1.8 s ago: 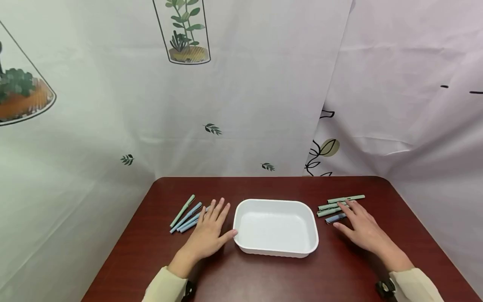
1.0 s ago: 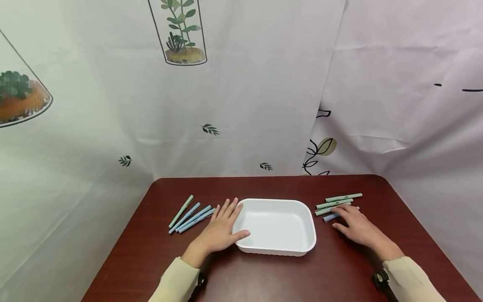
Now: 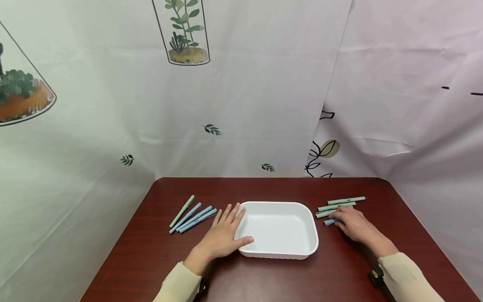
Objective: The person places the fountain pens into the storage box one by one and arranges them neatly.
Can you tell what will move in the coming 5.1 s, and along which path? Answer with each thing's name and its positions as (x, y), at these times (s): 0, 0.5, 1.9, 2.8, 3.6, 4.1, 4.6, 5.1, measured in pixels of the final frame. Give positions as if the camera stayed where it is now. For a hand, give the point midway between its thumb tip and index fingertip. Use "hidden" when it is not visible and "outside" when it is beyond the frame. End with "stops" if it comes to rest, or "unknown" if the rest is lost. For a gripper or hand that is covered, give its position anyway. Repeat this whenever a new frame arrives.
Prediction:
blue fountain pen: (341, 219) (341, 220) (336, 214) (331, 208) (319, 207) (310, 206) (300, 208) (290, 212)
right hand: (332, 223) (333, 223) (329, 213) (325, 203) (313, 198) (304, 194) (297, 196) (287, 201)

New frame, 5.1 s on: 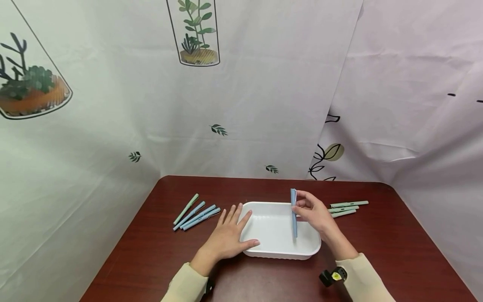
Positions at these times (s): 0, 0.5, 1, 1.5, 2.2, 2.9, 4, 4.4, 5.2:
blue fountain pen: (294, 213) (287, 216) (279, 220) (273, 222) (262, 228) (254, 230) stops
right hand: (292, 202) (285, 205) (278, 208) (271, 212) (257, 222) (250, 227) (251, 227) (255, 225) (284, 213)

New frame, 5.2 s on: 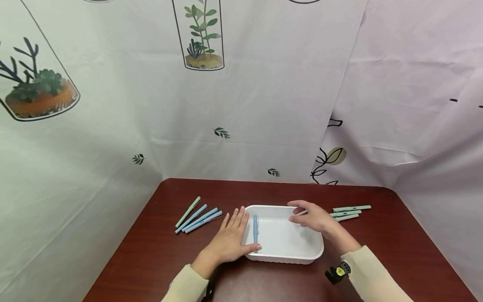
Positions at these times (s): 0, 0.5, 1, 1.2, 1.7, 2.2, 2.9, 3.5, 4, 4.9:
right hand: (287, 216) (310, 211) (324, 214) (328, 216) (333, 222) (335, 227) stops

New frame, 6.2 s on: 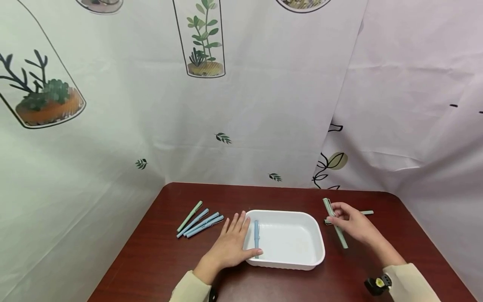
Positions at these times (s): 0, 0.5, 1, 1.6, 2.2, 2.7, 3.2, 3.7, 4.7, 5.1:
green fountain pen: (335, 223) (329, 223) (325, 227) (320, 227) (311, 227) (303, 228) (295, 229) (289, 232) (277, 235) (274, 236)
right hand: (328, 216) (324, 214) (322, 217) (317, 217) (307, 217) (299, 219) (291, 221) (285, 224) (273, 229) (271, 229)

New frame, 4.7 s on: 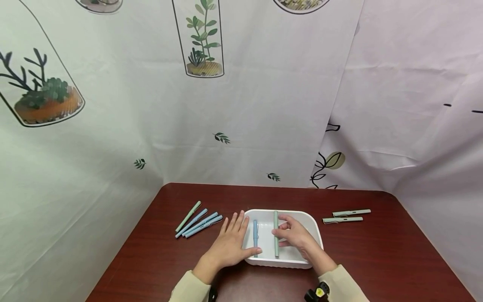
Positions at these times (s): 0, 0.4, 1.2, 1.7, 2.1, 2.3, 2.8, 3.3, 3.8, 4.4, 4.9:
green fountain pen: (276, 234) (273, 235) (267, 236) (263, 238) stops
right hand: (272, 228) (269, 228) (262, 231) (258, 235) (257, 237) (257, 238) (259, 238) (266, 234) (283, 218) (309, 206) (321, 209)

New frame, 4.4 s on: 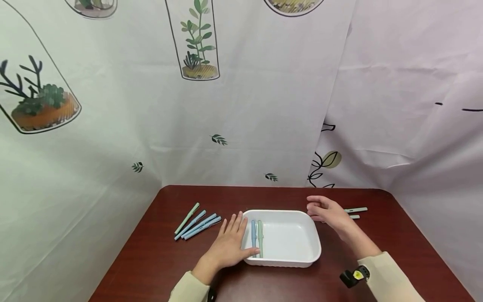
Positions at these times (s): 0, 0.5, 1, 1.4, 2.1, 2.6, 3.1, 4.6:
green fountain pen: (340, 218) (340, 218) (340, 218) (340, 218) (340, 218) (339, 219) (340, 224) (326, 224)
right hand: (306, 205) (318, 208) (323, 216) (326, 223) (331, 229) (331, 226) (332, 230) (322, 213)

